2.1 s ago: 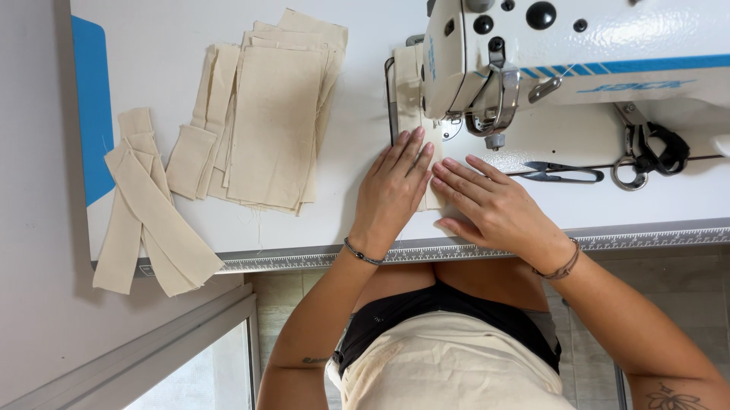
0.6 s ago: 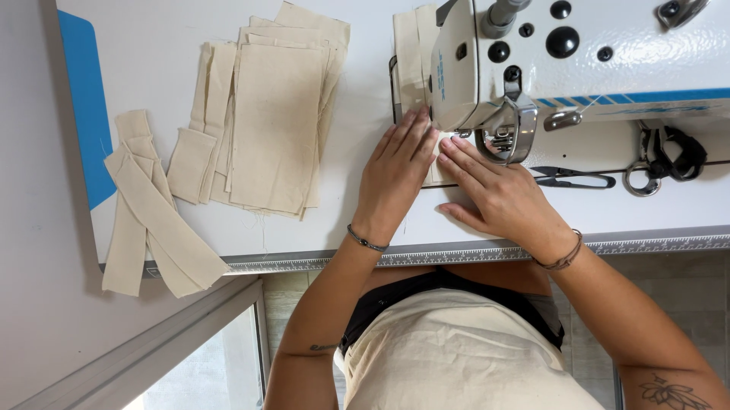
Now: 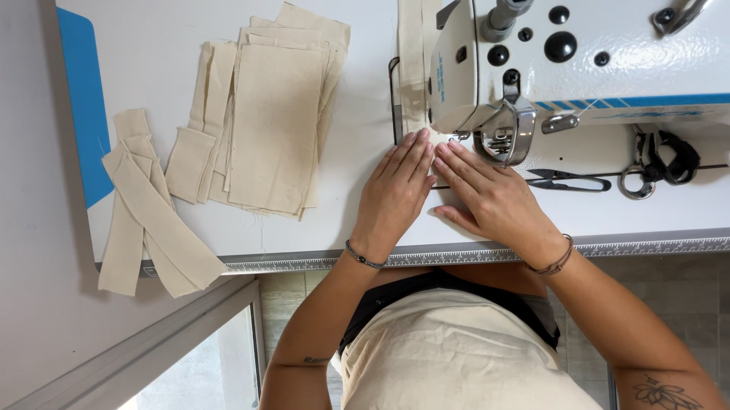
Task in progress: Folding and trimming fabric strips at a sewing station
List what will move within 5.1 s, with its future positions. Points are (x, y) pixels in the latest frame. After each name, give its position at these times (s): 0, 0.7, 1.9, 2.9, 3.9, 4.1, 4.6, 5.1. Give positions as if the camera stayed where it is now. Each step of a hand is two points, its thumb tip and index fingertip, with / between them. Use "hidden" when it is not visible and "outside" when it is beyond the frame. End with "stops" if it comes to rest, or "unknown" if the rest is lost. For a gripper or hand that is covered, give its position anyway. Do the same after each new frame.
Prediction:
folded beige fabric strip: (415, 74) (413, 56) (410, 46) (415, 41) (374, 74) (360, 104) (347, 106) (346, 108)
black thread snips: (567, 180) (567, 180) (567, 180) (571, 181) (450, 175) (436, 172) (425, 169) (425, 170)
left hand: (437, 173)/(432, 144) (447, 174)/(435, 132) (444, 161)/(433, 127) (427, 143)/(433, 126) (377, 116)/(375, 121) (372, 140)/(353, 134) (372, 151)/(337, 133) (370, 150)/(337, 134)
right hand: (434, 206)/(434, 163) (430, 215)/(435, 150) (682, 179)/(723, 151) (574, 186)/(581, 170) (455, 169)/(429, 184) (441, 160)/(419, 177) (429, 157)/(414, 176) (430, 160)/(413, 180)

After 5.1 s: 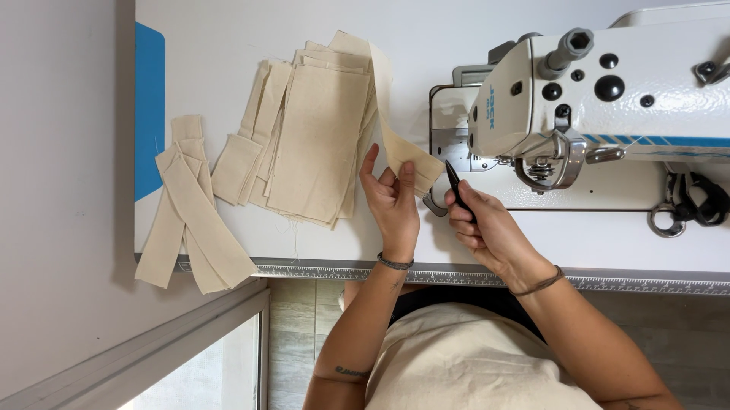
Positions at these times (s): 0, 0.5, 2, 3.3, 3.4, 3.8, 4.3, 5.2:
folded beige fabric strip: (388, 128) (407, 146) (473, 246) (490, 243) (490, 242) (500, 244) (481, 239) (472, 229)
black thread snips: (457, 190) (482, 207) (572, 215) (415, 224) (416, 222) (441, 201) (518, 214) (599, 260)
left hand: (406, 168)/(375, 151) (423, 193)/(375, 164) (384, 197)/(389, 191) (377, 207)/(382, 194) (377, 208)/(383, 195) (348, 210)/(349, 196) (408, 220)/(403, 210) (571, 259)/(560, 231)
right hand: (463, 182)/(445, 199) (455, 209)/(465, 204) (551, 234)/(588, 222) (412, 227)/(418, 219) (414, 228)/(421, 219) (438, 207)/(449, 200) (511, 220)/(515, 207) (583, 256)/(592, 254)

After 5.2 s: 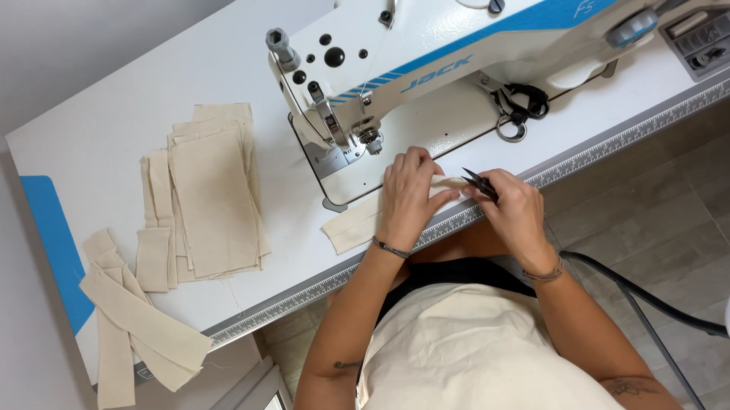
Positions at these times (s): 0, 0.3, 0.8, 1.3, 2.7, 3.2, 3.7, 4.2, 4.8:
folded beige fabric strip: (379, 212) (414, 232) (426, 228) (411, 245) (399, 258) (403, 262) (403, 265) (405, 219) (422, 213)
black thread snips: (482, 186) (523, 170) (502, 210) (484, 181) (448, 228) (446, 228) (458, 186) (450, 137) (450, 137)
left hand: (458, 196)/(438, 178) (445, 202)/(427, 169) (444, 212)/(436, 216) (431, 223)/(391, 239) (406, 226)/(386, 238) (407, 231)/(389, 242) (407, 230)/(395, 234) (426, 216)/(372, 163) (345, 228)/(357, 213)
right hand: (472, 189)/(476, 184) (500, 169)/(505, 165) (489, 219)/(481, 220) (450, 199)/(456, 202) (452, 230)/(459, 246) (449, 233)/(460, 245) (458, 199)/(447, 190) (420, 219)/(412, 190) (459, 195)/(461, 211)

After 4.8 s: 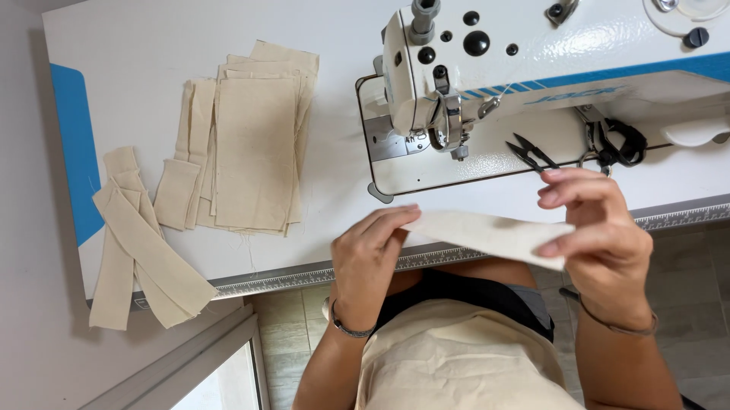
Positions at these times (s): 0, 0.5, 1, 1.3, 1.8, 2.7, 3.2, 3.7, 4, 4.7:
folded beige fabric strip: (485, 233) (393, 235) (440, 235) (432, 230) (450, 250) (455, 263) (453, 278) (448, 278) (447, 280) (448, 244)
left hand: (398, 225)/(420, 215) (396, 257)/(403, 265) (332, 182)/(324, 186) (405, 250)/(399, 275) (445, 264)/(451, 254) (429, 258)/(424, 274) (478, 284)/(442, 293) (471, 279)/(467, 271) (470, 279)/(439, 287) (445, 251)/(447, 268)
right hand: (542, 233)/(548, 254) (531, 315)/(506, 237) (449, 272)/(445, 265) (445, 264)/(453, 263) (460, 250)/(466, 248) (486, 209)/(486, 213) (509, 214)/(507, 230) (533, 174)/(554, 139) (473, 249)/(476, 254) (459, 214)/(462, 230)

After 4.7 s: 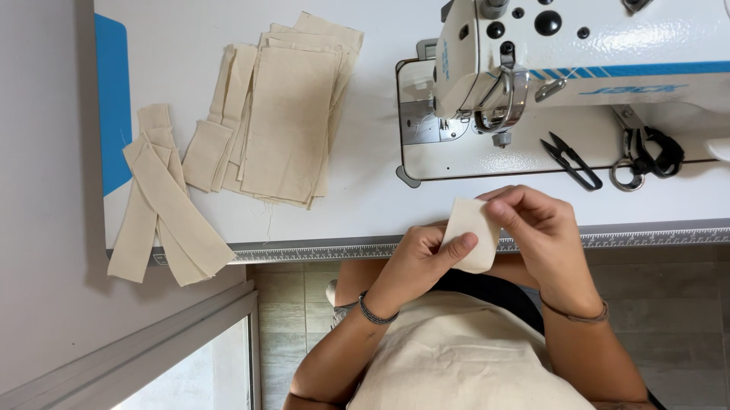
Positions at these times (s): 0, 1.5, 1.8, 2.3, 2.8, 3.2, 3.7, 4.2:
folded beige fabric strip: (472, 233) (164, 227) stops
wide beige fabric rectangle: (289, 124) (289, 124) (289, 124) (294, 125) (291, 131) (289, 129) (436, 222) (479, 226)
left hand: (469, 239)/(468, 257) (327, 217)/(278, 191) (285, 181)/(258, 161) (271, 138)/(265, 150) (316, 311)/(298, 332) (352, 247)/(359, 235) (403, 213)/(416, 213) (451, 219)/(453, 197)
right hand: (489, 203)/(489, 219) (463, 184)/(464, 198) (336, 202)/(329, 182) (317, 144)/(318, 124) (332, 197)/(325, 189) (340, 178)/(340, 177) (506, 268)/(497, 201) (618, 219)/(646, 182)

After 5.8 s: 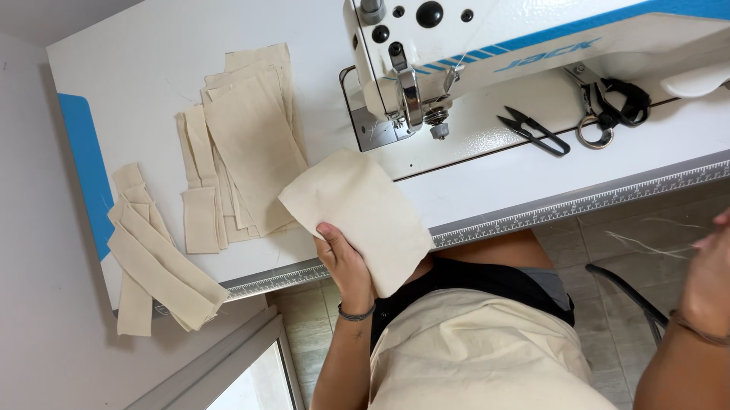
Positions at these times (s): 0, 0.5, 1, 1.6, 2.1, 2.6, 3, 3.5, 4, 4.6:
wide beige fabric rectangle: (359, 219) (391, 217) (399, 211) (379, 188) (378, 173) (394, 197) (387, 201) (393, 215) (451, 211) (445, 206)
left hand: (320, 227)/(336, 224) (345, 220)/(345, 214) (369, 234)/(387, 243) (378, 206)/(326, 188) (438, 221)/(425, 180) (447, 288)/(440, 235) (426, 243)/(418, 207) (429, 261)/(428, 224) (469, 258)/(464, 241) (404, 286)/(371, 253)

